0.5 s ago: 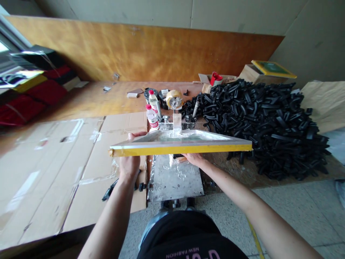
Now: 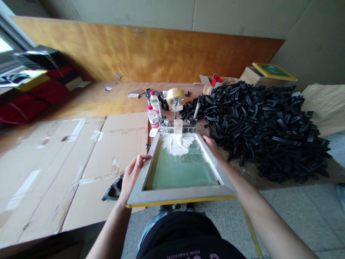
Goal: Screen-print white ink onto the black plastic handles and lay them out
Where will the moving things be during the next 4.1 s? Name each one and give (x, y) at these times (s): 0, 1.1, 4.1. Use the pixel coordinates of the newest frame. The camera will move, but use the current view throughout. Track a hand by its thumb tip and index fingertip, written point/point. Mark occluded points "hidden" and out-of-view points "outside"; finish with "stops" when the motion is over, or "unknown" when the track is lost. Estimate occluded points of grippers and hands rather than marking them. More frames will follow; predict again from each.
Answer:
small wooden squeegee: (178, 127) (180, 151) (179, 127)
left hand: (144, 157)/(151, 158) (156, 171)/(154, 166) (138, 150)/(147, 151)
right hand: (202, 137)/(199, 134) (179, 155)/(177, 154) (203, 144)/(203, 144)

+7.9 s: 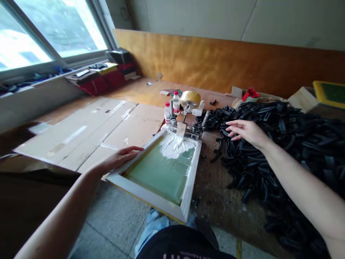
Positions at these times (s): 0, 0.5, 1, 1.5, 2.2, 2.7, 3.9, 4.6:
hinged aluminium printing screen: (161, 168) (170, 140) (166, 169) (167, 167) (165, 168) (178, 137) (172, 134) (172, 134)
small wooden squeegee: (181, 130) (181, 130) (179, 135) (173, 150) (175, 144) (183, 123) stops
nested row of black handles: (90, 153) (90, 153) (90, 153) (90, 153) (90, 153) (90, 153) (110, 160) (102, 151)
left hand: (140, 153)/(144, 151) (125, 116)/(144, 126) (143, 161)/(147, 155) (144, 162)/(149, 158) (142, 160)/(147, 155) (134, 120)/(146, 122) (102, 170)/(104, 181) (116, 161)/(114, 156)
right hand: (229, 129)/(227, 124) (220, 134)/(219, 131) (179, 140)/(179, 132) (175, 152)/(174, 152) (173, 147)/(172, 142) unknown

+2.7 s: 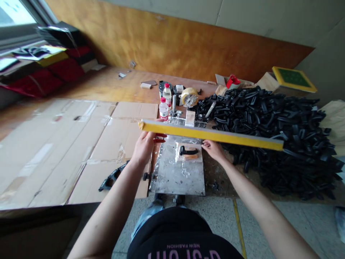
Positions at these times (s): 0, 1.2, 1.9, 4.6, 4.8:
hinged aluminium printing screen: (202, 134) (190, 132) stops
nested row of black handles: (113, 178) (115, 176) (105, 169) (118, 105) (118, 105)
black plastic handle: hidden hidden hidden (229, 158) (192, 152)
left hand: (155, 126)/(162, 125) (106, 190)/(114, 200) (121, 175)/(114, 170) (133, 157)/(127, 154) (144, 149)/(141, 145)

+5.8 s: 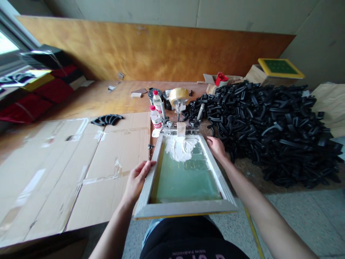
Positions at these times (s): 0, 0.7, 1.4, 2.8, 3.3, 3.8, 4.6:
hinged aluminium printing screen: (183, 171) (182, 170) (184, 168) (189, 137) (186, 138) (183, 172) (183, 170)
small wooden squeegee: (181, 129) (185, 158) (181, 126) (181, 126) (181, 126) (181, 126) (181, 159)
black plastic handle: hidden hidden hidden (204, 154) (182, 157) hidden hidden
left hand: (151, 162)/(156, 162) (160, 173)/(157, 167) (143, 158)/(152, 156) unknown
right hand: (206, 138)/(205, 133) (185, 160)/(185, 162) (196, 125)/(196, 118) (205, 157)/(205, 156) (185, 160)/(180, 158) (198, 139)/(197, 129) (185, 157)/(182, 160)

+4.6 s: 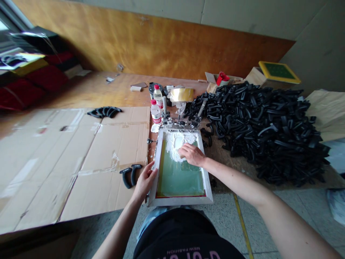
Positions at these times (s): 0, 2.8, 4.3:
hinged aluminium printing screen: (181, 166) (182, 168) (192, 133)
small wooden squeegee: (182, 153) (185, 118) (185, 118)
left hand: (158, 169)/(155, 162) (151, 155)/(156, 155) (146, 126)/(153, 125)

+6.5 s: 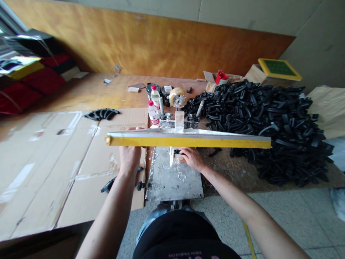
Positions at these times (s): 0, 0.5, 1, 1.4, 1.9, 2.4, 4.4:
hinged aluminium printing screen: (185, 137) (184, 138) (180, 171) (180, 169) (180, 169) (186, 148) (181, 170)
small wooden squeegee: (180, 120) (180, 120) (180, 120) (177, 145) (180, 157) (176, 126) (176, 126)
black plastic handle: (179, 153) (176, 154) hidden hidden hidden hidden (126, 175)
left hand: (142, 134)/(144, 133) (141, 129)/(147, 128) (153, 161)/(151, 155) (156, 165)/(153, 159) (156, 164)/(152, 159) (144, 134)/(148, 131) (149, 158)/(154, 157)
right hand: (182, 155)/(179, 155) (175, 164)/(171, 156) (201, 134)/(201, 126) (181, 147)/(180, 147) (182, 157)/(180, 157) (205, 128)/(203, 126) (202, 138)/(201, 135)

